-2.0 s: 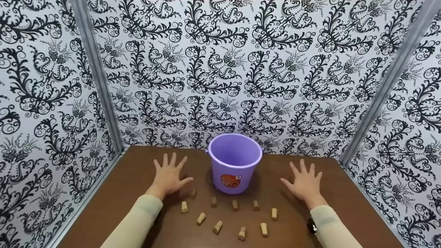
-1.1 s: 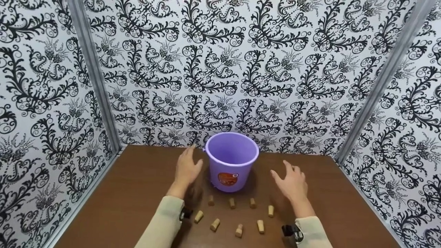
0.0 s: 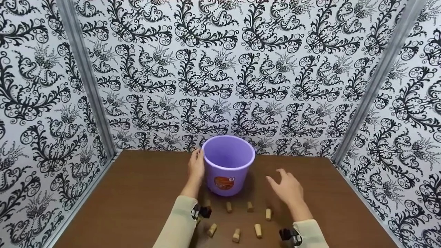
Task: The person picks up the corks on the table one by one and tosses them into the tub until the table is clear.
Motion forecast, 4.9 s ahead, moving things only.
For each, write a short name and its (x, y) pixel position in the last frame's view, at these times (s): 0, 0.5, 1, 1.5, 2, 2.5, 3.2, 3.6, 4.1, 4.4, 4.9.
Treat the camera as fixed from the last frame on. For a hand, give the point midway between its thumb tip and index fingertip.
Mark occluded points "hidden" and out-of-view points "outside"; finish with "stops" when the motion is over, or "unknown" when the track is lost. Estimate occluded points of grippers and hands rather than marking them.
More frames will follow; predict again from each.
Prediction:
tan cork: (268, 214) (268, 214) (268, 214) (268, 214) (268, 214) (268, 214) (268, 216) (267, 213) (267, 213) (267, 211) (272, 192)
right hand: (274, 176) (269, 183) (267, 190) (268, 198) (268, 203) (268, 207) (265, 212) (265, 214) (266, 214) (268, 212) (271, 194)

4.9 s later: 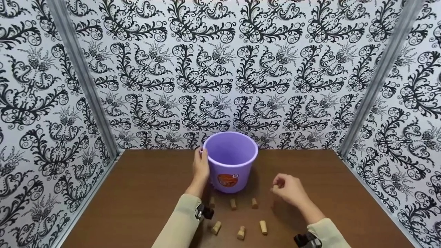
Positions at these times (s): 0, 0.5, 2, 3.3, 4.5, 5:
tan cork: (276, 187) (273, 171) (251, 144) (237, 142) hidden hidden
right hand: (275, 189) (272, 173) (250, 145) (238, 144) (241, 138) (258, 140)

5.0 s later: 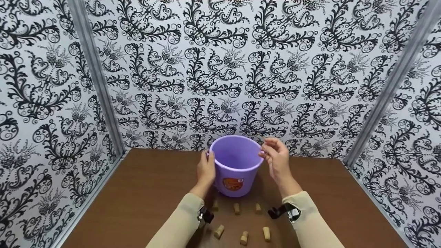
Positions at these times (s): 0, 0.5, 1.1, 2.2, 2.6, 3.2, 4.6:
right hand: (265, 145) (269, 161) (272, 187) (264, 206) (262, 218) (261, 226) (266, 232)

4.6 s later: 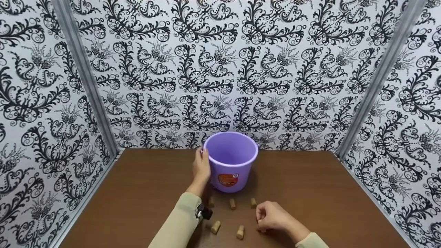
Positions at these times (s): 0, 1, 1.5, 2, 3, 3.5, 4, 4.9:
tan cork: (260, 225) (261, 214) (254, 201) (254, 186) (252, 156) (244, 148) (241, 146) hidden
right hand: (262, 225) (262, 216) (254, 203) (255, 189) (252, 155) (247, 145) (244, 143) (252, 143)

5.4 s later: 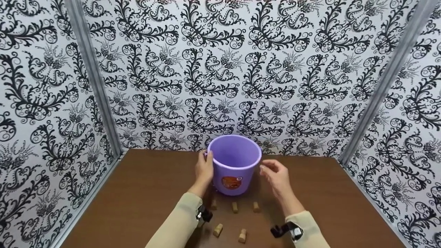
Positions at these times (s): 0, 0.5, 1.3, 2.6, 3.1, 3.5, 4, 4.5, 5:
tan cork: (256, 207) (256, 207) (256, 207) (256, 207) (254, 208) (254, 208) (256, 203) (257, 197) (256, 190)
right hand: (262, 167) (260, 183) (260, 191) (253, 206) (252, 211) (253, 210) (253, 203) (255, 197) (256, 193)

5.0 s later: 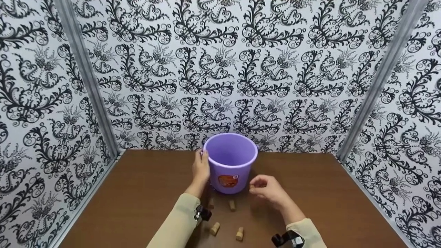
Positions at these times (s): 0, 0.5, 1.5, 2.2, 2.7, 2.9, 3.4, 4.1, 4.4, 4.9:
tan cork: (252, 188) (255, 174) (248, 159) (246, 151) (242, 147) hidden hidden hidden hidden hidden
right hand: (252, 191) (256, 176) (248, 161) (246, 153) (243, 148) (246, 146) (252, 161) (239, 189) (234, 199) (236, 200)

